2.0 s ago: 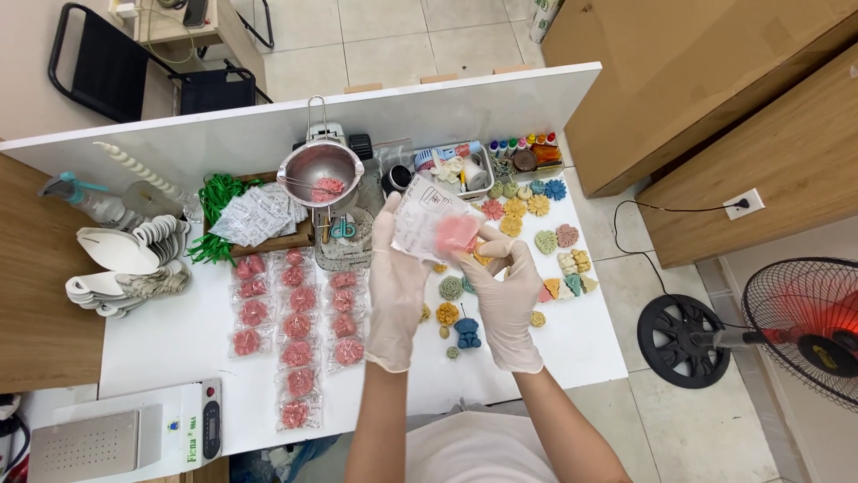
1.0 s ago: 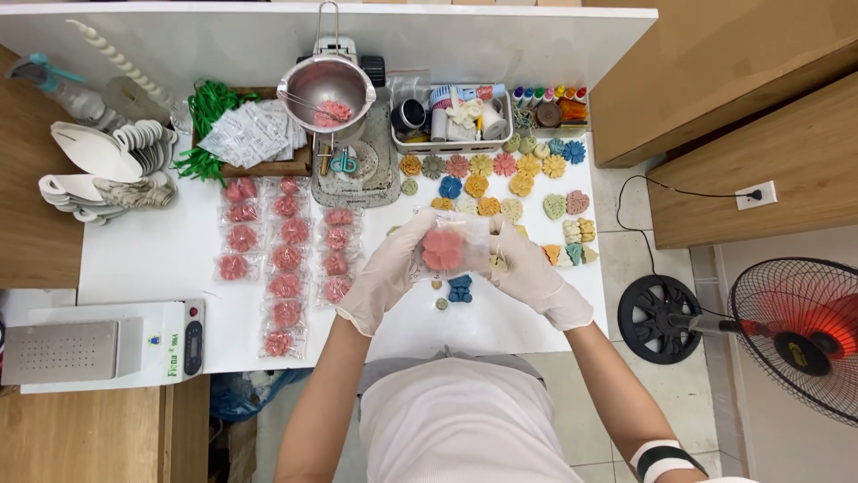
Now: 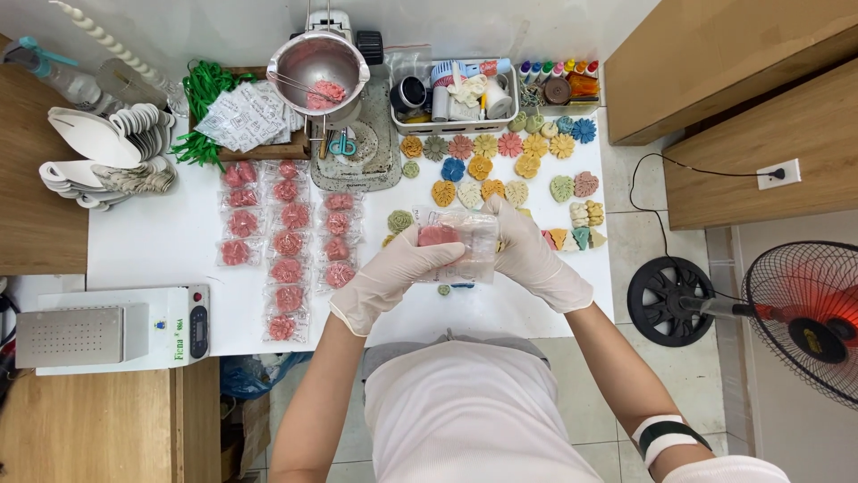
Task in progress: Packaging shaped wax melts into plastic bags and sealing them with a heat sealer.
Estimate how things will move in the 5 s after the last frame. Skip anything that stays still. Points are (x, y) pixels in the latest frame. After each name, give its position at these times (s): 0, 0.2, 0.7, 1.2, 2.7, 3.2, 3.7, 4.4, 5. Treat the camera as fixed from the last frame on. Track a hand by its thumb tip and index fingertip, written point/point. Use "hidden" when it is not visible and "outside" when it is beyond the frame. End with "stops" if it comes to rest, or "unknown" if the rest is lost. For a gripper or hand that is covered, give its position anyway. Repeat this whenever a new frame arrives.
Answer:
printed plastic bag with pink flower wax melt: (453, 246) (452, 244) (439, 224) (438, 223) (429, 220) (419, 222) (455, 221) (477, 218) (474, 214)
left hand: (459, 247)/(468, 240) (456, 245)/(464, 234) (443, 229)/(435, 214) (445, 231)/(435, 193) (432, 222)/(424, 213) (411, 213)/(415, 214) (398, 212)/(442, 202) (439, 200)/(413, 148) (440, 210)/(454, 192)
right hand: (460, 265)/(467, 230) (460, 266)/(454, 224) (479, 226)/(463, 218) (467, 225)/(475, 222) (475, 228)/(477, 222) (512, 190)/(515, 166) (484, 194)/(487, 184) (511, 183)/(508, 178) (485, 207)/(485, 168)

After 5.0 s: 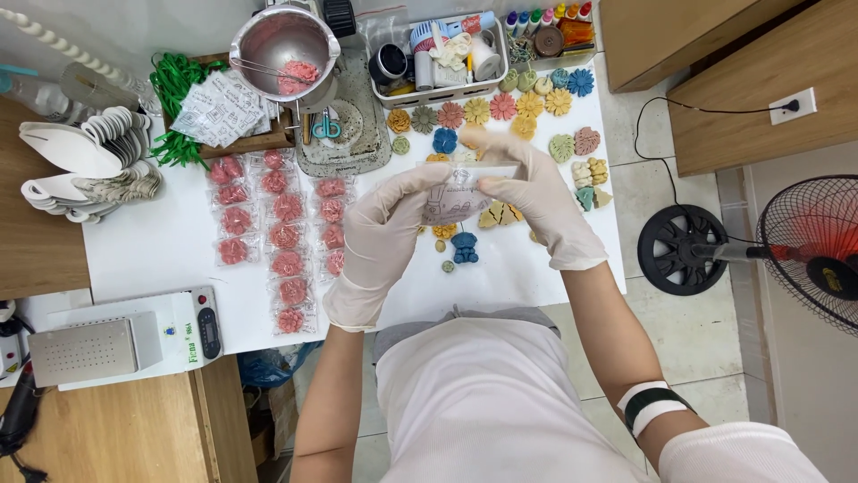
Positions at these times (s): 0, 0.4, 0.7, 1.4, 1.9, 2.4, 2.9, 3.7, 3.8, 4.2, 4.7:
printed plastic bag with pink flower wax melt: (463, 192) (451, 188) (452, 179) (450, 188) (453, 207) (460, 208) (455, 220) (410, 264) (398, 264) (354, 304) (324, 302)
left hand: (425, 191)/(438, 171) (432, 183)/(425, 156) (426, 174)/(408, 171) (450, 178)/(435, 128) (432, 189)/(443, 184) (437, 198)/(440, 186) (442, 195)/(436, 202) (374, 254)/(418, 247) (377, 268)/(410, 254) (365, 296)/(368, 284) (333, 295)/(332, 291)
right hand: (473, 182)/(470, 140) (468, 169)/(465, 163) (484, 160)/(482, 159) (475, 161)/(470, 156) (459, 193)/(461, 183) (469, 199)/(461, 192) (492, 227)/(476, 215) (436, 260)/(419, 241) (425, 252)/(412, 239) (379, 283)/(371, 262) (392, 255)/(391, 248)

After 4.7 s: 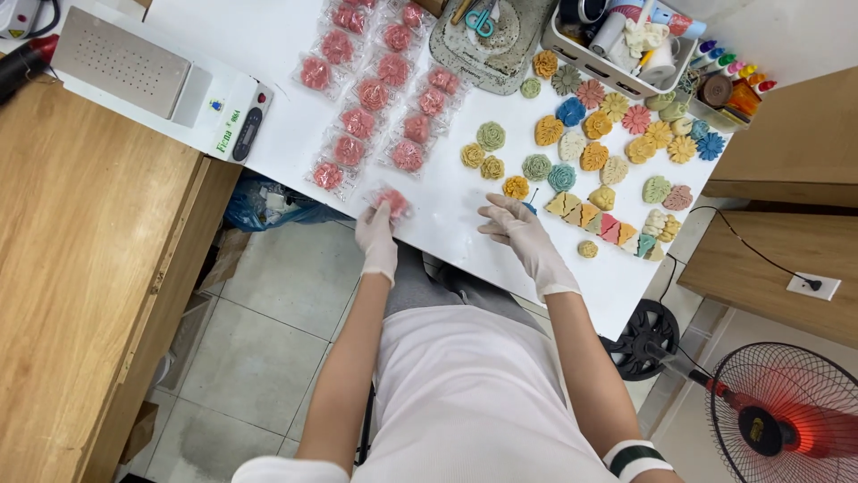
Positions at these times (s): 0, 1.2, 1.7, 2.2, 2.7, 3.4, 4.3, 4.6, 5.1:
empty printed plastic bag: hidden hidden hidden hidden outside (459, 88) (549, 284) (572, 251) (584, 246)
left hand: (388, 201)/(386, 197) (322, 196)/(303, 190) (343, 167)/(304, 165) (430, 3)/outside outside (439, 68)/(432, 73) (535, 264)/(527, 264) (587, 260)/(582, 241) (582, 256)/(582, 218)
right hand: (494, 207)/(488, 199) (546, 214)/(534, 209) (542, 196)/(532, 191) (543, 213)/(536, 209) (549, 232)/(540, 227) (512, 149)/(531, 116) (586, 268)/(570, 262) (592, 250)/(583, 241) (596, 261)/(609, 236)

